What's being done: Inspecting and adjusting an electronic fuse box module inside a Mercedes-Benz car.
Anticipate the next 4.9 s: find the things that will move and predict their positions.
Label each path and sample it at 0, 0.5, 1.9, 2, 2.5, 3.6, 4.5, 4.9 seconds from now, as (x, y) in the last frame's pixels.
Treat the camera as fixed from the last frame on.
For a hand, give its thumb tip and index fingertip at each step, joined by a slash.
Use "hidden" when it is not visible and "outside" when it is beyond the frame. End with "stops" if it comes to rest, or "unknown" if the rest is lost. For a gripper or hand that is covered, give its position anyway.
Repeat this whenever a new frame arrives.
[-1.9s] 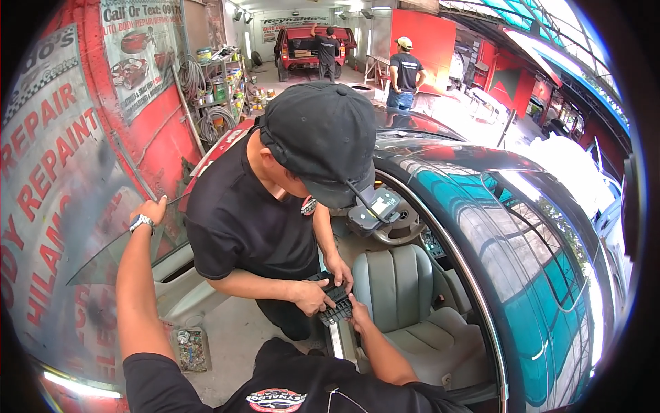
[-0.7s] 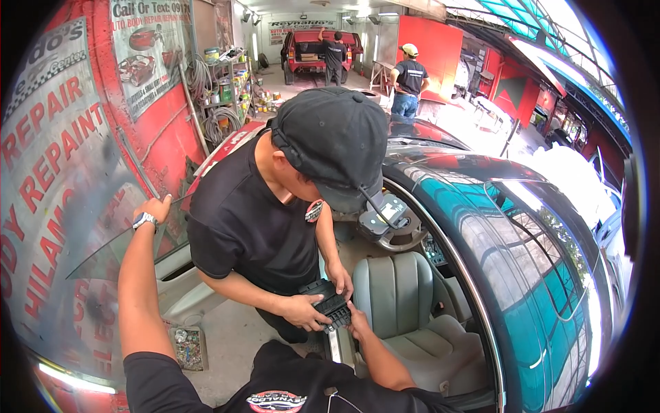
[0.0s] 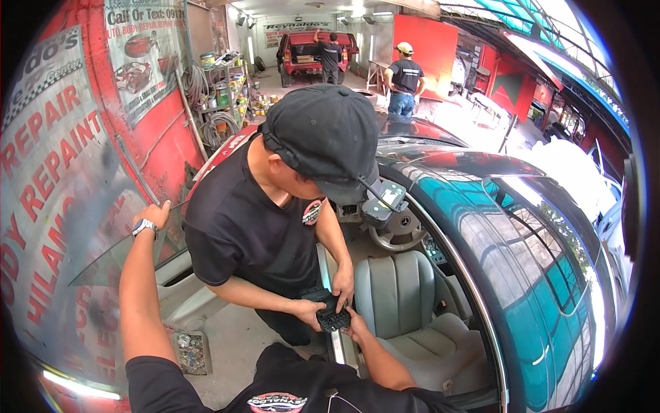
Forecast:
black plastic fuse box module: (327, 311) (330, 307) (327, 302) (328, 302) (334, 303) (340, 301) (336, 301) (333, 305)
left hand: (152, 192)/(149, 197) (170, 198)/(163, 217) (158, 192)/(151, 212) (169, 198)/(161, 217) (167, 195)/(158, 212) (176, 194)/(163, 209) (142, 196)/(137, 203) (133, 199)/(131, 192)
right hand: (348, 308)/(341, 313) (354, 307)/(343, 311) (356, 303)/(344, 307) (357, 303)/(344, 307) (369, 310)/(352, 316) (369, 332)/(356, 343) (380, 292)/(360, 298) (361, 298)/(355, 303)

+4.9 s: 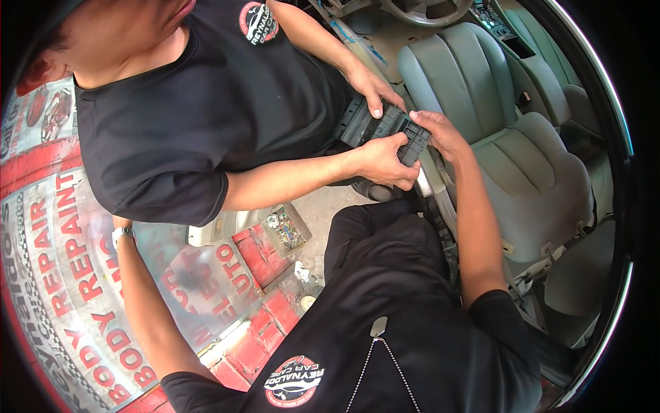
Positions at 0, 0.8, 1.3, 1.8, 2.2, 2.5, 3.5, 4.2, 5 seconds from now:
right hand: (415, 113)/(410, 122) (414, 118)/(412, 123) (412, 118)/(410, 123) (412, 116)/(409, 124) (412, 118)/(409, 125) (411, 116)/(406, 124) (411, 120)/(405, 126) (411, 117)/(402, 129) (404, 130)/(397, 130)

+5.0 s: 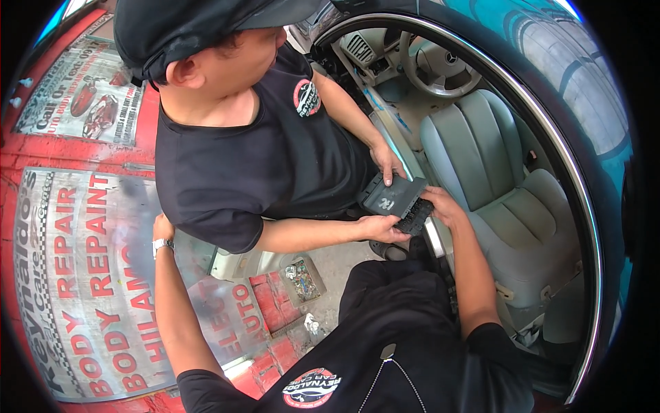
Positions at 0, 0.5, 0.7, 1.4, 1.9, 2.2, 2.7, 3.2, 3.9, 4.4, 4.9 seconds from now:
black plastic fuse box module: (397, 200) (417, 204) (440, 205) (457, 184) (438, 188) (453, 182) (454, 176) (436, 220) (422, 227) (415, 233) (417, 236)
left hand: (169, 207)/(168, 215) (174, 215)/(172, 215) (174, 221)/(173, 220) (230, 277)/(227, 271) (348, 291)/(345, 284) (374, 285)/(373, 276) (392, 290)/(403, 279) (420, 242)/(404, 191) (417, 240)/(413, 202) (417, 237)/(406, 209) (420, 252)/(409, 218)
right hand: (418, 192)/(412, 192) (440, 190)/(433, 189) (462, 187)/(455, 189) (475, 186)/(471, 185) (450, 189)/(452, 184) (459, 185)/(457, 184) (460, 182)/(459, 180) (454, 238)/(455, 231) (437, 253)/(443, 229) (439, 253)/(437, 232) (450, 247)/(434, 239)

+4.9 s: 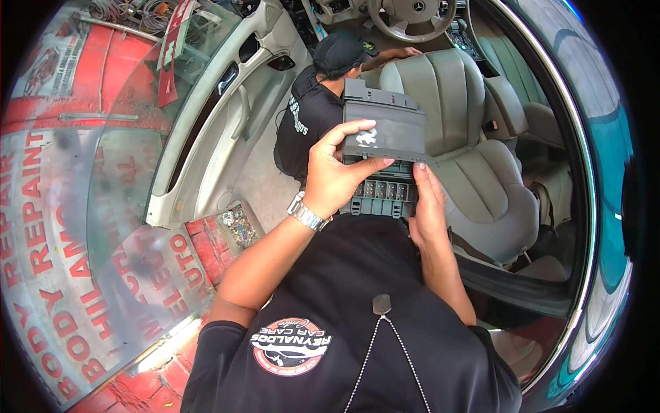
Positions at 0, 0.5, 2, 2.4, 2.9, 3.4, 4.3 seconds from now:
black plastic fuse box module: (384, 148) (386, 150) (385, 149) (387, 149) (376, 151) (354, 165) (427, 113)
left hand: (389, 163)/(377, 125) (387, 170)/(381, 127) (382, 161)/(374, 125) (386, 164)/(377, 129) (369, 173)/(363, 133) (350, 189)/(344, 157) (423, 128)/(409, 97)
right hand: (420, 162)/(400, 155) (420, 165)/(401, 161) (421, 161)/(402, 157) (424, 163)/(405, 160) (405, 174)/(396, 158) (435, 162)/(439, 164) (491, 251)/(512, 245)

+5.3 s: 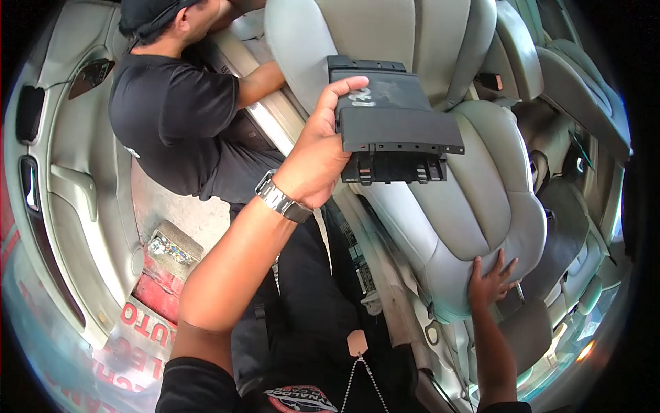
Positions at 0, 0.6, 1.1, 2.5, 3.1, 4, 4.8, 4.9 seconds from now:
black plastic fuse box module: (392, 121) (363, 132) (306, 154) (166, 397) (227, 348) (210, 402) outside outside
left hand: (384, 127)/(370, 85) (348, 143)/(344, 109) (284, 180)/(273, 186) outside/(94, 332) (220, 377)/(164, 298) outside/(134, 350) outside/(127, 360) outside/(125, 358)

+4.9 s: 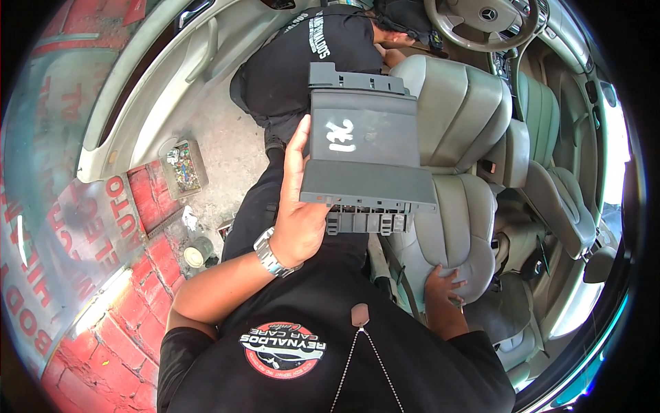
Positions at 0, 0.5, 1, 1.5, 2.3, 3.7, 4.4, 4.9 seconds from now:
black plastic fuse box module: (366, 151) (366, 149) (365, 150) (378, 156) (330, 187) (327, 138) (337, 118) (346, 116)
left hand: (349, 184)/(307, 115) (340, 189)/(305, 115) (341, 190)/(305, 116) (345, 187)/(319, 104) (291, 228)/(280, 210) (331, 143)/(321, 131) (338, 121)/(329, 116) (349, 118)/(339, 114)

